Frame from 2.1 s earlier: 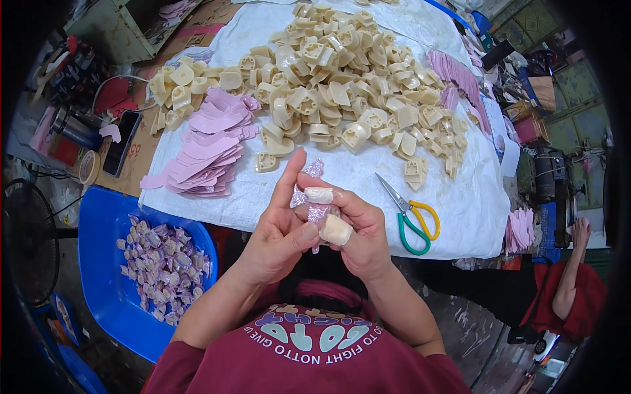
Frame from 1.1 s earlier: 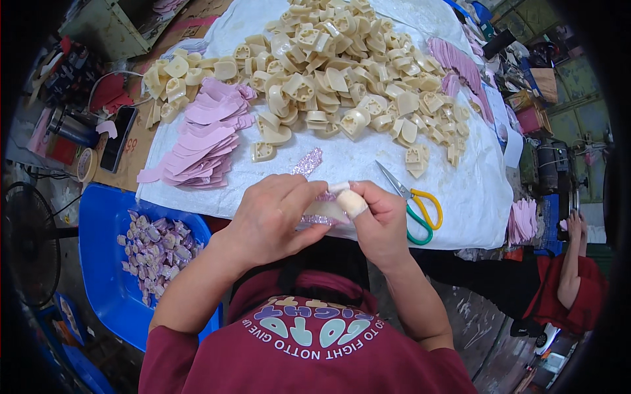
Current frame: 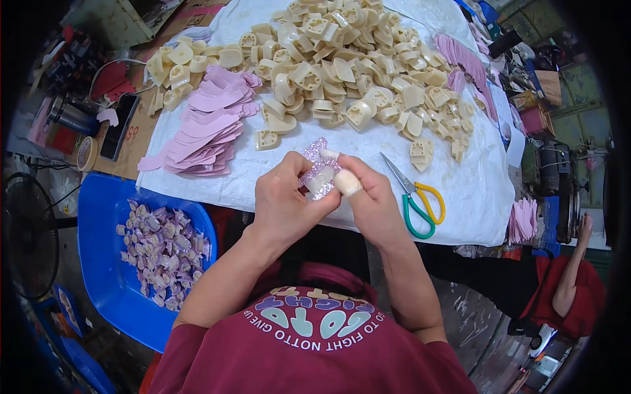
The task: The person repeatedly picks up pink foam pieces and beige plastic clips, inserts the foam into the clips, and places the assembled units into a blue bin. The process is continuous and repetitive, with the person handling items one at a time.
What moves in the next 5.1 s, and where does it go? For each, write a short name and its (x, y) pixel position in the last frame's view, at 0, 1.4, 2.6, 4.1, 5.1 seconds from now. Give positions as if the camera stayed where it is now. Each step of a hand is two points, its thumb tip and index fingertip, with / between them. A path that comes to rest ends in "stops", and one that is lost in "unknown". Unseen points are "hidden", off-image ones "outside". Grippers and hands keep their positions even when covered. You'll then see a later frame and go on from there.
beige plastic piece with pink glitter covering: (320, 181) (334, 182) (327, 178) hidden hidden
pink glitter strip: (314, 150) (314, 150) (314, 150) (304, 165) (272, 196)
scissors with green and yellow handles: (411, 192) (411, 192) (411, 192) (437, 180) (433, 179)
left hand: (336, 189)/(312, 174) (329, 191)/(326, 181) (317, 179)/(316, 183) (288, 205)/(299, 186) (261, 186)/(278, 182)
right hand: (340, 178)/(328, 160) (354, 177)/(347, 177) (335, 188)/(329, 165) (414, 190)/(420, 171) (306, 167)/(295, 148)

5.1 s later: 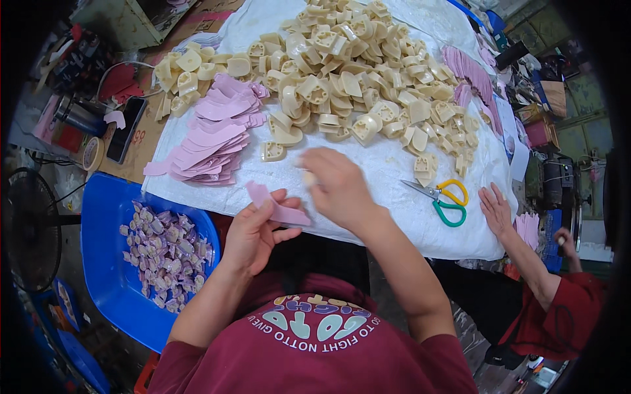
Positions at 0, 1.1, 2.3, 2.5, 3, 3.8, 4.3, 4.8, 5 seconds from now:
pink glitter strip: (278, 208) (314, 177) (322, 191) (326, 197) (320, 224) (326, 231) (345, 208) (357, 222) (347, 210)
beige plastic heel-shaped piece: (272, 151) (351, 192) (341, 200) (341, 205) (337, 218) (335, 215) (329, 220) (347, 219) (343, 204)
left hand: (267, 198)/(284, 194) (304, 171)/(321, 158) (315, 190)/(330, 181) (318, 199)/(333, 188) (326, 219)/(327, 217) (328, 205)/(331, 202) (318, 231)/(318, 223) (329, 230)/(340, 224) (328, 215)/(339, 209)
right hand: (313, 181)/(302, 162) (347, 205)/(352, 183) (357, 214)/(364, 207) (355, 220)/(360, 210) (352, 225)/(353, 219) (331, 222)/(345, 216) (354, 233)/(379, 176) (368, 224)/(355, 210) (354, 218)/(344, 204)

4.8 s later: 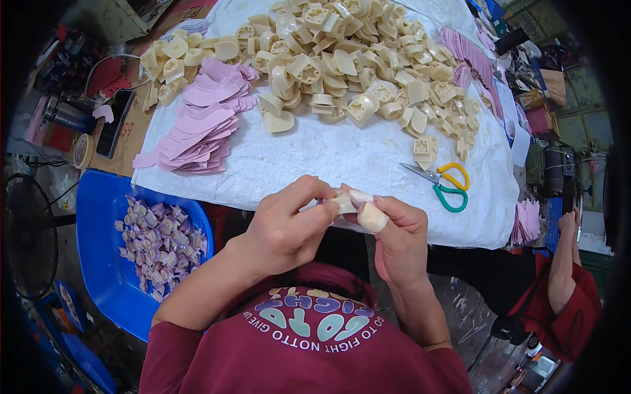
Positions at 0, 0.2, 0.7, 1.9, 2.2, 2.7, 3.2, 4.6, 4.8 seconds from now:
pink glitter strip: (353, 207) (342, 195) (350, 196) (330, 190) (325, 174) (314, 193) (321, 190) (329, 206) (332, 211)
beige plastic heel-shaped piece: (342, 204) (338, 188) (340, 189) (327, 196) (334, 176) (314, 196) (318, 190) (329, 206) (332, 211)
left hand: (323, 216)/(335, 210) (323, 200)/(334, 194) (329, 196)/(337, 188) (322, 200)/(320, 192) (317, 184)/(341, 178) (294, 164)/(316, 145) (315, 168)/(316, 142) (332, 230)/(305, 134) (328, 231)/(312, 133)
right hand: (365, 209)/(351, 195) (350, 203)/(339, 188) (363, 201)/(349, 183) (343, 199)/(347, 189) (348, 189)/(362, 182) (327, 195)/(311, 167) (311, 204)/(310, 166) (341, 197)/(317, 170) (349, 182)/(325, 168)

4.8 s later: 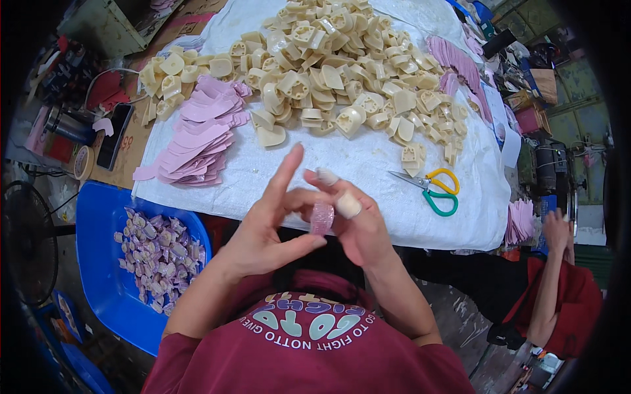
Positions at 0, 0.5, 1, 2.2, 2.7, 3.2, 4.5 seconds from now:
pink glitter strip: (321, 219) (325, 231) (326, 231) (284, 224) (303, 260) (306, 223) hidden
beige plastic heel-shaped piece: (321, 219) (325, 231) (326, 231) (283, 229) (304, 262) (308, 230) hidden
left hand: (319, 238)/(300, 146) (307, 244)/(325, 208) (323, 242)/(318, 219) (279, 233)/(250, 196) (297, 275)/(307, 239) (306, 243)/(305, 229) (158, 252)/(143, 245)
right hand: (337, 191)/(315, 179) (350, 222)/(337, 214) (348, 219)/(332, 204) (311, 237)/(300, 220) (329, 237)/(316, 282) (334, 220)/(324, 226) (212, 193)/(194, 148)

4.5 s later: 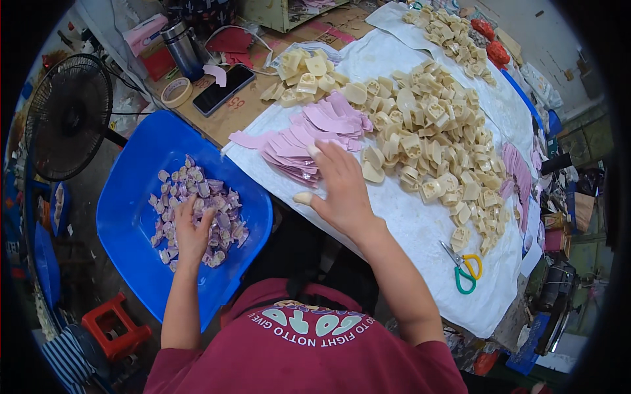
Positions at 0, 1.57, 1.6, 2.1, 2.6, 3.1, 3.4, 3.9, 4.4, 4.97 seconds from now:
scissors with green and yellow handles: (459, 263) (459, 263) (459, 263) (455, 264) (465, 277) (465, 282) (487, 289) stops
stack of pink foam pieces: (296, 154) (390, 191) (391, 191) (403, 191) stops
pile of beige plastic pieces: (434, 133) (434, 133) (434, 133) (434, 133) (434, 133) (434, 133) (434, 133) (434, 141) (440, 144) (445, 147)
left hand: (210, 213)/(198, 199) (374, 202)/(369, 181) (378, 201)/(371, 180) (351, 198)/(331, 158) (345, 195)/(335, 161) (340, 197)/(330, 162) (348, 163)/(346, 125) (457, 96)/(441, 79) (499, 178)/(497, 160) (499, 166)/(503, 145)
right hand: (307, 193)/(317, 150) (395, 240)/(420, 213) (406, 241)/(430, 216) (446, 282)/(466, 273) (453, 298)/(468, 291) (456, 282)/(474, 278) (489, 271)/(505, 267) (452, 104)/(459, 92) (471, 176)/(473, 168) (500, 187)/(502, 176)

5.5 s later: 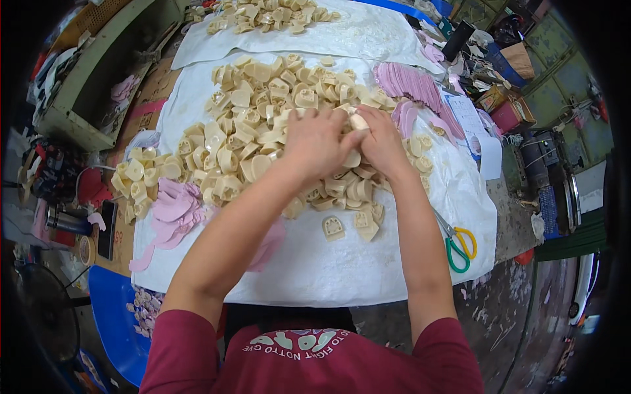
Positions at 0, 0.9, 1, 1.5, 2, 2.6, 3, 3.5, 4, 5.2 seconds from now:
stack of pink foam pieces: (266, 244) (266, 244) (266, 244) (245, 239) (238, 237) stops
pink foam strip: (144, 259) (144, 259) (144, 259) (144, 259) (144, 259) (151, 260) (166, 272) (307, 305) (258, 276) (236, 287)
beige plastic heel-shaped piece: hidden hidden hidden (336, 263) (336, 263) (336, 263) (336, 263) (336, 263) (350, 246) (264, 301)
pile of beige plastic pieces: (296, 133) (294, 136) (299, 138) (295, 147) stops
left hand: (359, 133)/(341, 113) (368, 198)/(350, 141) (333, 226)/(316, 158) (256, 287)/(241, 252) (218, 275)/(196, 252) (151, 267)/(148, 264) (165, 280)/(162, 278) (284, 316)/(291, 290) (245, 269)/(260, 257) (229, 282)/(256, 264)
right hand: (364, 127)/(357, 113) (377, 195)/(393, 172) (388, 204)/(409, 184) (264, 274)/(264, 242) (297, 261)/(299, 231) (285, 294)/(284, 271) (251, 316)/(244, 295) (320, 298)/(296, 289) (352, 255)/(356, 247) (278, 302)/(277, 299)

